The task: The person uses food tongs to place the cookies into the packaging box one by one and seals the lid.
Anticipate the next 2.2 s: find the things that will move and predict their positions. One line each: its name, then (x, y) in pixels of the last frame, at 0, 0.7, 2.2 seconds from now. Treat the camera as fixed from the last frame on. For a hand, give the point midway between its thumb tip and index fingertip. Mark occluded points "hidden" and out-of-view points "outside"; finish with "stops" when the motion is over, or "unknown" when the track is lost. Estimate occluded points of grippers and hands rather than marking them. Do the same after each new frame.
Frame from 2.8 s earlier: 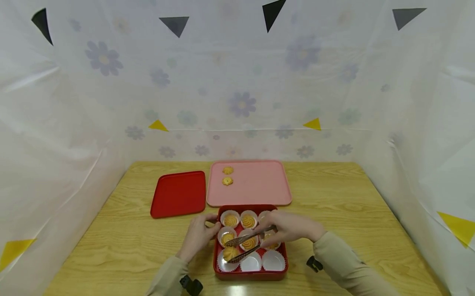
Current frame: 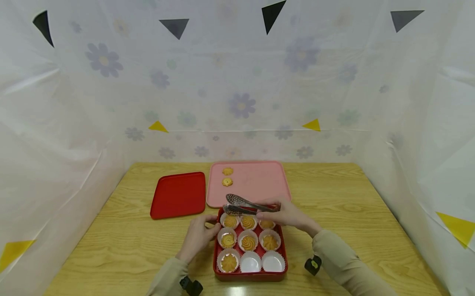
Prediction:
metal food tongs: (252, 206) (248, 189) (236, 182)
right hand: (257, 211) (250, 195) (239, 187)

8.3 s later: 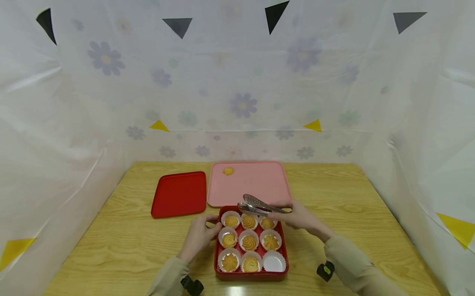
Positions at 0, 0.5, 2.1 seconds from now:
metal food tongs: (264, 208) (254, 191) (238, 174)
right hand: (270, 211) (260, 193) (242, 178)

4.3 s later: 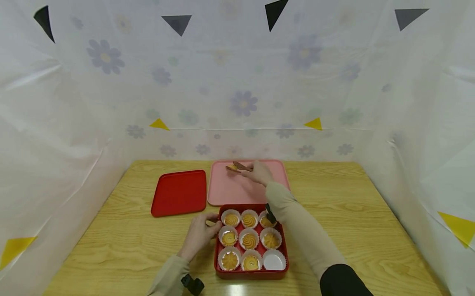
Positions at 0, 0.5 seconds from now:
metal food tongs: (241, 169) (251, 173)
right hand: (245, 175) (257, 181)

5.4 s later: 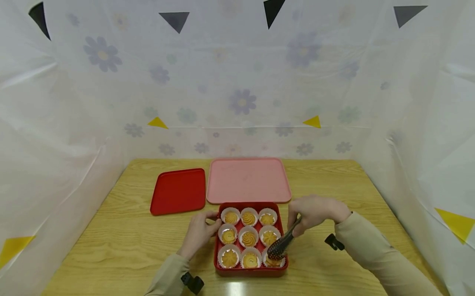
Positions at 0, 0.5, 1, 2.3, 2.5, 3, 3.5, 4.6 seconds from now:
metal food tongs: (285, 238) (284, 239) (284, 233) (308, 195) (309, 196) stops
left hand: (223, 218) (223, 218) (223, 219) (223, 219) (223, 219) (223, 219) (223, 219) (200, 202)
right hand: (295, 237) (293, 235) (292, 231) (312, 203) (312, 203) (312, 206) (315, 210) (312, 202)

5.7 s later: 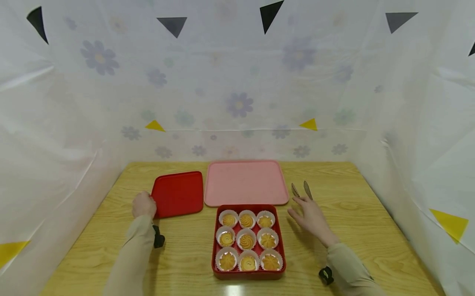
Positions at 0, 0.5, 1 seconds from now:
red square box lid: (177, 194) (173, 191) (188, 177)
left hand: (152, 199) (147, 195) (160, 179)

